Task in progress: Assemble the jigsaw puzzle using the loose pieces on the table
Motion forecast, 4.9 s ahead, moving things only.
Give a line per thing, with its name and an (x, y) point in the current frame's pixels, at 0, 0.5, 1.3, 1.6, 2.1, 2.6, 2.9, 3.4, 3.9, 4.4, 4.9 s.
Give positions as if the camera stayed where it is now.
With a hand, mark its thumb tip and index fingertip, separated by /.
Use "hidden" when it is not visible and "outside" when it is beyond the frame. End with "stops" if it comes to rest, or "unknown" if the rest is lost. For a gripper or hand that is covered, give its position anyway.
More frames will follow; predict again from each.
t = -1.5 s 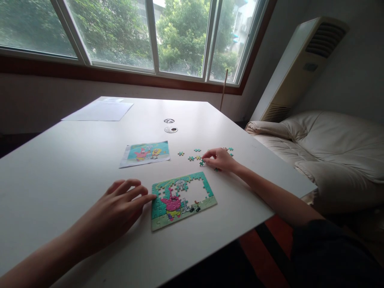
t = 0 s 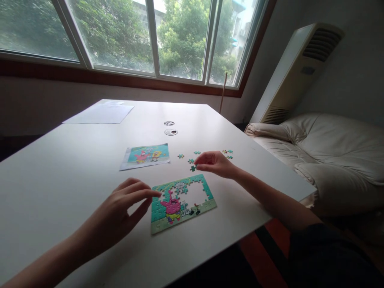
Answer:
teal jigsaw piece: (193, 168) (177, 192) (173, 194) (171, 189) (162, 194) (161, 194) (161, 189) (214, 152) (217, 156) hidden hidden
left hand: (150, 200)/(161, 196) (165, 197)/(168, 198) (171, 198)/(171, 200) (163, 199)/(160, 189) (155, 213)/(152, 184) (156, 213)/(152, 183) (155, 213)/(151, 183) (153, 212)/(152, 182) (153, 212)/(152, 183) (153, 212)/(152, 182) (154, 208)/(152, 182)
right hand: (198, 168)/(196, 165) (181, 191)/(179, 186) (175, 198)/(176, 193) (172, 189)/(173, 188) (163, 194)/(164, 193) (162, 193)/(164, 192) (163, 189)/(165, 187) (214, 152)/(216, 154) (217, 156)/(219, 157) (204, 152)/(204, 152) (192, 155)/(192, 154)

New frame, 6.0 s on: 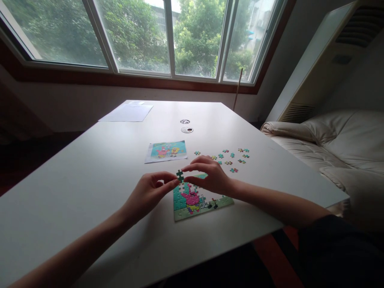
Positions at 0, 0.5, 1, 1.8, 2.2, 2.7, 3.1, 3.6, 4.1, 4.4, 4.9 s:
green jigsaw piece: (180, 175) (184, 188) (183, 190) (182, 189) (182, 189) (182, 189) (182, 189) hidden hidden hidden hidden
left hand: (182, 182)/(182, 183) (165, 188)/(172, 187) (166, 191)/(183, 193) (164, 191)/(180, 192) (163, 189)/(176, 192) (165, 193)/(182, 194) (166, 191)/(180, 194) (173, 215)/(184, 195) stops
right hand: (184, 181)/(182, 173) (185, 187)/(184, 180) (184, 191)/(184, 185) (192, 185)/(188, 186) (219, 182)/(213, 174) (223, 187)/(217, 176) (221, 188)/(216, 176) (222, 189)/(215, 174) (224, 177)/(218, 168) (240, 152)/(239, 153) (238, 174)/(236, 170)

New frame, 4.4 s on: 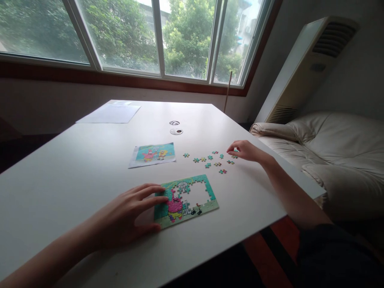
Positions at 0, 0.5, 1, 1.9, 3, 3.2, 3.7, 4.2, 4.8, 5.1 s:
green and pink jigsaw piece: (215, 153) (215, 153) (215, 153) (214, 152) (178, 174) (179, 175) (175, 179) (179, 179) (177, 174) (178, 175)
left hand: (156, 222)/(170, 201) (157, 222)/(171, 201) (157, 222)/(170, 201) (159, 208)/(169, 197) (180, 182)/(181, 180) (179, 183)/(181, 181) (176, 175)/(176, 179) (181, 188)/(179, 190) (179, 183)/(178, 185) (165, 183)/(166, 181)
right hand: (229, 154)/(227, 154) (227, 176)/(225, 172) (233, 155)/(233, 155) (215, 153)/(215, 153) (181, 184)/(178, 169) (181, 183)/(179, 170) (179, 185)/(176, 176) (180, 174)/(181, 174) (182, 181)/(179, 171) (182, 181)/(181, 171)

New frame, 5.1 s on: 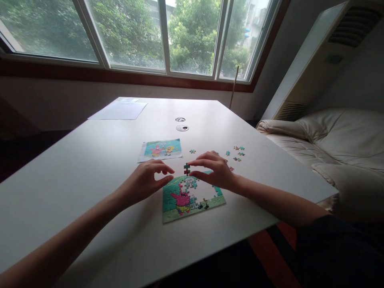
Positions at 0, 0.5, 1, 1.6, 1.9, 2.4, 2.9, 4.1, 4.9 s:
green and pink jigsaw piece: (187, 169) (185, 186) (182, 188) (180, 185) stops
pink and teal jigsaw piece: (231, 168) (231, 168) (231, 168) hidden hidden hidden hidden (227, 168) (194, 184)
left hand: (173, 177)/(174, 175) (171, 187)/(172, 183) (171, 186)/(172, 183) (170, 186)/(173, 184) (170, 195)/(175, 184) (168, 207)/(174, 180) (165, 204)/(172, 177) (166, 203)/(171, 177) (192, 185)/(190, 190)
right hand: (190, 176)/(188, 166) (186, 190)/(186, 183) (182, 189)/(183, 184) (199, 168)/(197, 168) (211, 176)/(208, 167) (215, 196)/(206, 173) (215, 186)/(207, 169) (229, 171)/(230, 169) (198, 186)/(195, 182)

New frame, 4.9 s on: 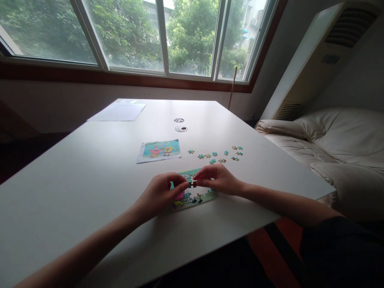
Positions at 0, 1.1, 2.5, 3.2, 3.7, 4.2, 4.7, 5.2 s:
pink and teal jigsaw piece: (192, 183) (191, 178) (189, 184) (191, 186) (185, 189) stops
left hand: (190, 184)/(189, 189) (190, 180)/(188, 183) (190, 182)/(189, 188) (169, 192)/(174, 194) (172, 197)/(179, 195) (176, 199)/(189, 193) (176, 202)/(189, 191) (176, 199)/(187, 191)
right hand: (196, 185)/(193, 181) (197, 179)/(198, 178) (193, 191)/(193, 180) (193, 191)/(193, 183) (187, 192)/(186, 185) (189, 189)/(188, 184) (192, 185)/(189, 185) (213, 192)/(204, 172)

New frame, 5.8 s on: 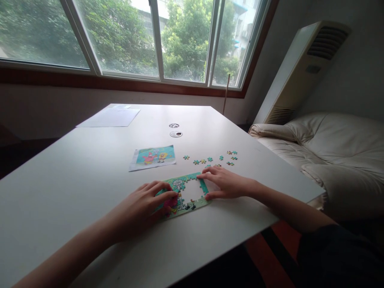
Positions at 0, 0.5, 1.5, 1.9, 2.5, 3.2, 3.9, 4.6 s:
left hand: (168, 206)/(180, 197) (160, 199)/(171, 191) stops
right hand: (206, 199)/(197, 178) (238, 150)/(236, 149) (233, 166)/(232, 166) (232, 167)/(231, 167) (220, 167)/(217, 168) (217, 164)/(219, 165) (210, 158)/(209, 159) (207, 161)/(208, 159)

